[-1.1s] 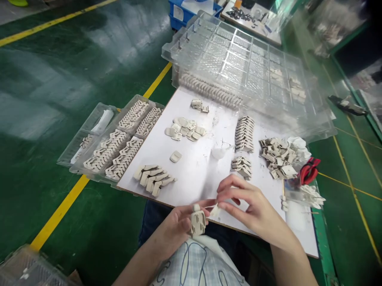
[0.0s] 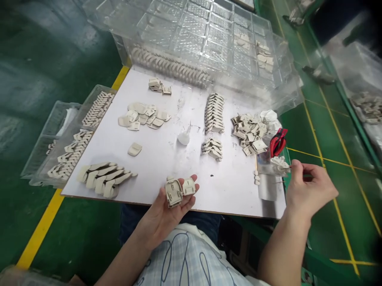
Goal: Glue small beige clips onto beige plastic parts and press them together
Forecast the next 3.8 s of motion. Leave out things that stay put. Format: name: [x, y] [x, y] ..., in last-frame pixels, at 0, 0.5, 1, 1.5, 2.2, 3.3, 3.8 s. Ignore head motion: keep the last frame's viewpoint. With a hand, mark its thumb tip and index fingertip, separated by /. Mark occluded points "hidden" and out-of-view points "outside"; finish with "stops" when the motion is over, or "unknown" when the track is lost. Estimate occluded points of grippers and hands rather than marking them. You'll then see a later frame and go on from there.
beige plastic body part with knob: [174, 192] [172, 193] [170, 193] [169, 194] [175, 194] [180, 213] [181, 221]
small flat rounded beige plate: [189, 187] [187, 188] [184, 188] [184, 188] [191, 188] [198, 200] [201, 207]
thin metal applicator stick: [286, 168] [217, 180] [205, 180] [214, 181] hidden [274, 183] [274, 183]
left hand: [165, 183]/[182, 180] [161, 184]/[180, 183] [160, 185]/[180, 183] [161, 185]/[180, 182] [165, 185]/[182, 183] [170, 212]/[194, 206] [174, 222]/[193, 217]
right hand: [299, 160]/[295, 171] [263, 164]/[252, 176] [231, 162]/[226, 175] [246, 164]/[239, 176] [327, 169]/[320, 176] [206, 196]/[189, 195] [212, 203]/[193, 196]

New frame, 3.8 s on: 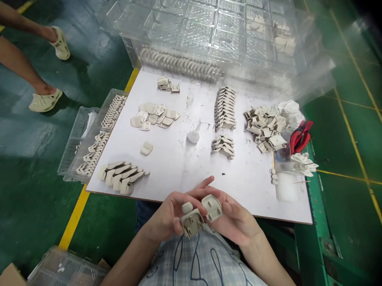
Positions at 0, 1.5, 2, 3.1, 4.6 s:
beige plastic body part with knob: [192, 222] [194, 185] [199, 184] [201, 189] [201, 194]
small flat rounded beige plate: [212, 207] [198, 188] [199, 188] [201, 193] [201, 198]
left hand: [184, 223]/[204, 217] [197, 190]/[195, 184] [194, 190]/[197, 187] [197, 194]/[199, 200] [191, 189]/[197, 203]
right hand: [224, 204]/[203, 195] [197, 194]/[201, 182] [201, 190]/[201, 187] [203, 194]/[206, 199] [202, 199]/[206, 205]

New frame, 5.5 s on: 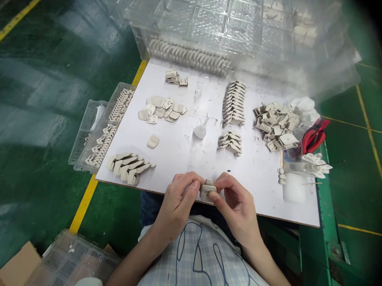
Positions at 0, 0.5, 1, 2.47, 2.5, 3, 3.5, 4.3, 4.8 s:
beige plastic body part with knob: [208, 188] [208, 189] [206, 188] [208, 192] [209, 192] [200, 179] [194, 174] [197, 174] [196, 177]
small flat rounded beige plate: [207, 193] [207, 194] [206, 191] [211, 191] [212, 191] [202, 178] [196, 175] [199, 175] [198, 178]
small beige slotted clip: hidden hidden hidden hidden hidden hidden hidden [281, 137] [252, 174]
left hand: [198, 180]/[204, 194] [198, 184]/[203, 194] [204, 183]/[204, 193] [205, 194]/[205, 195] [207, 197]/[205, 195] [202, 181]/[205, 174] [196, 179]/[199, 169] [198, 182]/[199, 172] [201, 184]/[202, 173]
right hand: [209, 191]/[213, 197] [209, 191]/[212, 195] [206, 192]/[210, 196] [218, 197]/[208, 198] [219, 196]/[208, 198] [246, 165]/[240, 164] [261, 129]/[261, 126] [273, 136]/[279, 136] [258, 178]/[259, 169]

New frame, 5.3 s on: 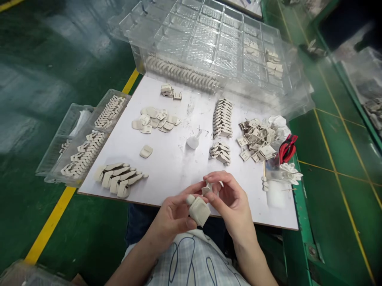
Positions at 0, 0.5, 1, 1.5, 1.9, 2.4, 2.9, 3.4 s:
beige plastic body part with knob: [198, 211] [165, 191] [174, 186] stops
small flat rounded beige plate: [199, 211] [166, 190] [174, 184] stops
small beige slotted clip: [211, 189] [181, 178] [188, 175] stops
small white glue bottle: [193, 142] [197, 145] [245, 158] [233, 161] [234, 163] [233, 164] [232, 164] [235, 164]
left hand: [197, 221]/[208, 204] [159, 197]/[175, 187] [166, 183]/[181, 183] [167, 184]/[182, 183] [170, 185]/[185, 184] [170, 185]/[186, 182] stops
right hand: [206, 190]/[208, 181] [191, 147]/[199, 145] [249, 153]/[241, 156] [220, 148]/[234, 171] [222, 146]/[231, 170] [219, 147]/[229, 172] [217, 148]/[229, 174] [225, 147]/[232, 171]

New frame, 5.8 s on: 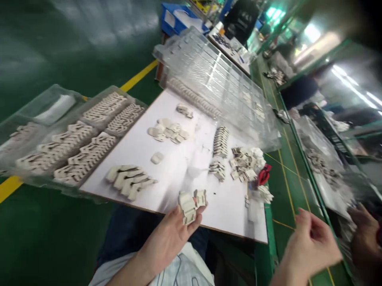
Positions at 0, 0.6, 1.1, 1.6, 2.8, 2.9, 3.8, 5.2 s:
beige plastic body part with knob: [187, 207] [195, 203] [199, 199] [200, 199] [220, 222] [219, 224] [203, 196] [213, 198]
small flat rounded beige plate: [186, 202] [194, 198] [198, 193] [199, 193] [220, 222] [219, 225] [204, 195] [215, 200]
thin metal applicator stick: hidden [273, 199] [241, 205] [228, 202] hidden hidden [275, 207] [275, 207]
small beige slotted clip: [200, 198] [208, 197] [211, 193] [211, 193] [231, 211] [227, 213] [214, 203] [209, 213]
left hand: [183, 202]/[192, 196] [190, 196]/[197, 187] [194, 192]/[206, 190] [194, 192]/[205, 189] [219, 220]/[225, 225] [218, 224]/[223, 231] [209, 199]/[205, 193] [209, 206]/[216, 209]
right hand: [301, 211]/[302, 211] [279, 194]/[278, 198] [272, 201]/[262, 197] [248, 196]/[244, 200] [246, 203]/[233, 210] [231, 205]/[220, 216] [213, 212]/[216, 197] [211, 212]/[209, 202]

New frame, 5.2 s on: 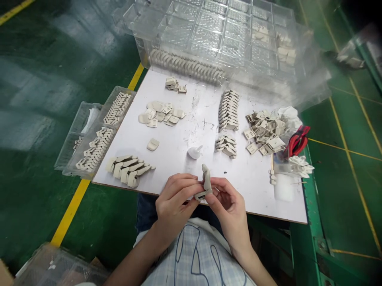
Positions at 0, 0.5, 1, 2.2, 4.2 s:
beige plastic body part with knob: [207, 180] [207, 180] [207, 191] [171, 191] [129, 177]
small flat rounded beige plate: [208, 181] [208, 181] [209, 194] [172, 189] [129, 175]
small beige slotted clip: [202, 195] [201, 197] [201, 208] [157, 197] [125, 189]
left hand: [202, 189]/[208, 192] [201, 189]/[205, 193] [205, 202]/[205, 204] [135, 199]/[130, 186] [127, 176]/[113, 156]
right hand: [204, 195]/[204, 184] [205, 196]/[203, 187] [201, 207]/[205, 198] [177, 189]/[173, 187] unknown

